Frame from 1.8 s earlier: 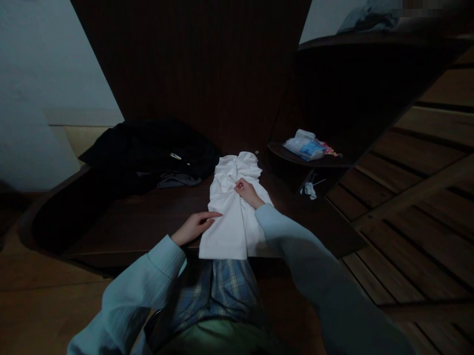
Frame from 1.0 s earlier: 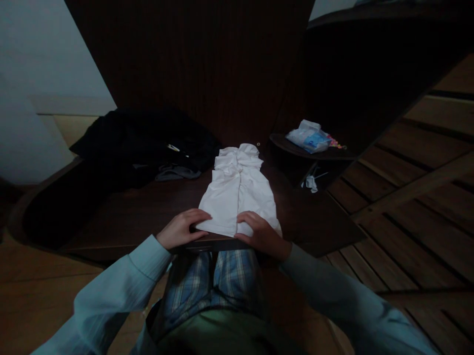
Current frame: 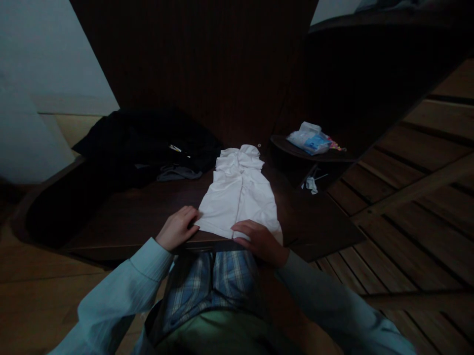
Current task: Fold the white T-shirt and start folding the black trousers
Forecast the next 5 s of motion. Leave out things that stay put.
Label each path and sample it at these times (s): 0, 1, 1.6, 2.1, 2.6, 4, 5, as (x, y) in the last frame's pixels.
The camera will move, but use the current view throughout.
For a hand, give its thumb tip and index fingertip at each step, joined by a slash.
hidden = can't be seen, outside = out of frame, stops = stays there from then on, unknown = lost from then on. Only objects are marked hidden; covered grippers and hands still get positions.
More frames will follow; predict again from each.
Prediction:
left hand: (196, 225)/(198, 222) (230, 238)/(237, 234) (227, 240)/(234, 237) (228, 241)/(242, 234) (234, 242)/(246, 239) stops
right hand: (236, 239)/(232, 232) (244, 238)/(241, 240) (240, 243)/(236, 238) (246, 244)/(239, 241) (287, 247)/(280, 241) (250, 180)/(247, 184) (246, 180)/(244, 182)

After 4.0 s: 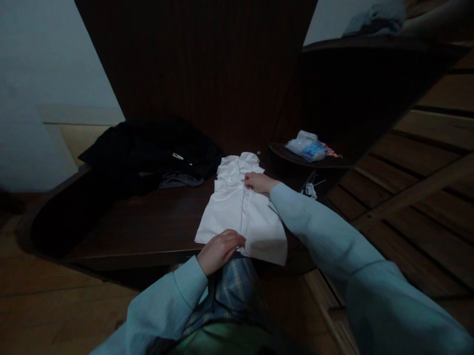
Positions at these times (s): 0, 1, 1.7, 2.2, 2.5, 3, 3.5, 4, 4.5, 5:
left hand: (239, 247)/(247, 250) (239, 250)/(249, 247) (248, 271)/(260, 263) (239, 260)/(240, 238) (233, 268)/(228, 235) (233, 245)/(228, 240) (247, 224)/(240, 224) (246, 224)/(245, 226) (247, 222)/(245, 223) (260, 235)/(245, 215)
right hand: (251, 187)/(248, 190) (247, 187)/(245, 189) (237, 193)/(243, 197) (237, 197)/(241, 198) (232, 190)/(238, 193) (238, 186)/(240, 186) (237, 185)/(240, 186) (239, 185)/(240, 186) (244, 185)/(241, 182) (233, 193)/(230, 195)

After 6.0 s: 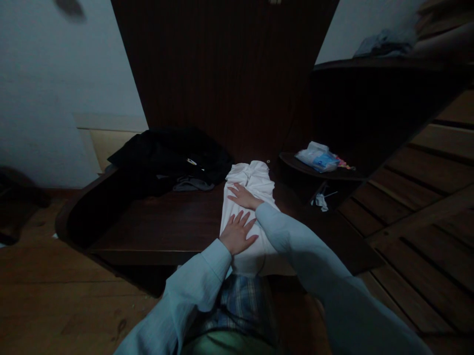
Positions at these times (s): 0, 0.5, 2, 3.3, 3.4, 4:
left hand: (258, 237)/(256, 221) (269, 231)/(261, 219) (263, 247)/(262, 228) stops
right hand: (230, 197)/(228, 190) (270, 192)/(270, 194) (260, 184)/(262, 185) (272, 198)/(274, 199) (274, 197)/(272, 198) (273, 197)/(277, 202)

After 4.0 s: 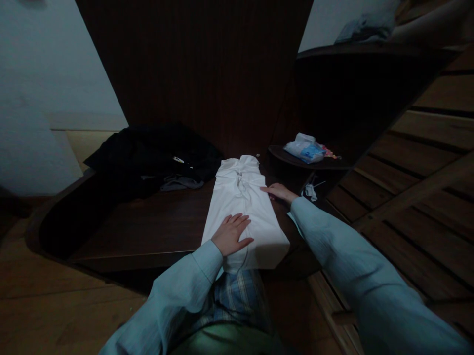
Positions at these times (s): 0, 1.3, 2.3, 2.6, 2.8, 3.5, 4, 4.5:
white T-shirt: (242, 208) (243, 208) (250, 211) stops
left hand: (253, 242)/(252, 222) (253, 243)/(252, 224) (252, 200)/(248, 202) (250, 194)/(246, 194) (252, 197)/(253, 198) (271, 202)/(278, 202) (265, 200)/(271, 199) (263, 192)/(271, 199)
right hand: (263, 191)/(267, 196) (269, 207)/(274, 208) (271, 205)/(279, 207) (278, 198)/(282, 206) (277, 198)/(279, 206) (282, 195)/(281, 197) (275, 211)/(277, 201) (274, 212)/(281, 214)

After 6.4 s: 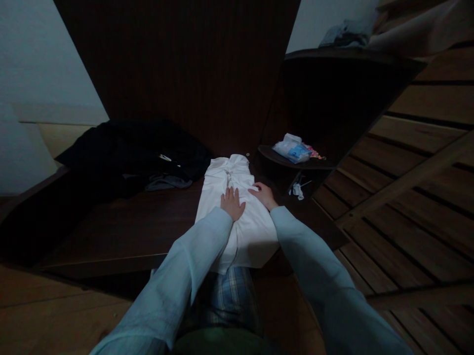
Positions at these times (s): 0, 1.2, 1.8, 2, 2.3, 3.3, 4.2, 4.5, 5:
white T-shirt: (237, 211) (224, 216) (224, 213) (222, 213) (222, 213) (223, 215) (229, 204) stops
left hand: (244, 203)/(236, 189) (227, 245)/(228, 232) (225, 239)/(228, 229) (226, 240)/(229, 226) (226, 240)/(229, 226) (208, 248)/(216, 236) (222, 190)/(221, 182) stops
right hand: (252, 189)/(253, 187) (231, 186)/(226, 186) (231, 179)/(230, 181) (226, 181)/(228, 183) (228, 179)/(228, 179) (231, 239)/(234, 222) (229, 187)/(231, 179) (228, 207)/(228, 195) (235, 247)/(230, 242)

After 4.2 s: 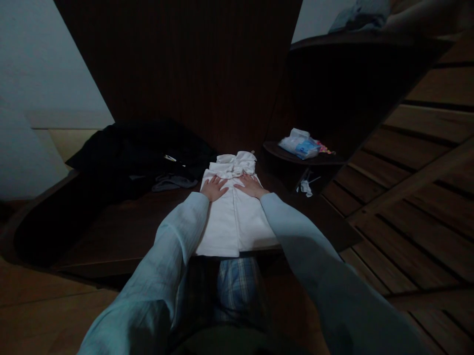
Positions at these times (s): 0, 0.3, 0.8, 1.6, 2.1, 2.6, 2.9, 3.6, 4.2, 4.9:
white T-shirt: (236, 203) (235, 202) (236, 203) (237, 202) (236, 204) (239, 224) (240, 205) (237, 201) (237, 204) (237, 213)
left hand: (228, 188)/(227, 180) (227, 186)/(225, 179) (226, 186)/(225, 179) (225, 185)/(225, 180) (213, 237)/(215, 217) (196, 284)/(213, 280) (207, 215)/(203, 224) (199, 201)/(195, 195) (195, 238)/(201, 235) (203, 221)/(202, 207)
right hand: (235, 185)/(237, 177) (234, 206)/(234, 194) (244, 246)/(238, 242) (247, 250)/(238, 247) (272, 252)/(268, 227) (305, 274)/(287, 272) (283, 217)/(278, 217) (272, 203)/(275, 198) (283, 236)/(277, 231) (281, 223)/(282, 218)

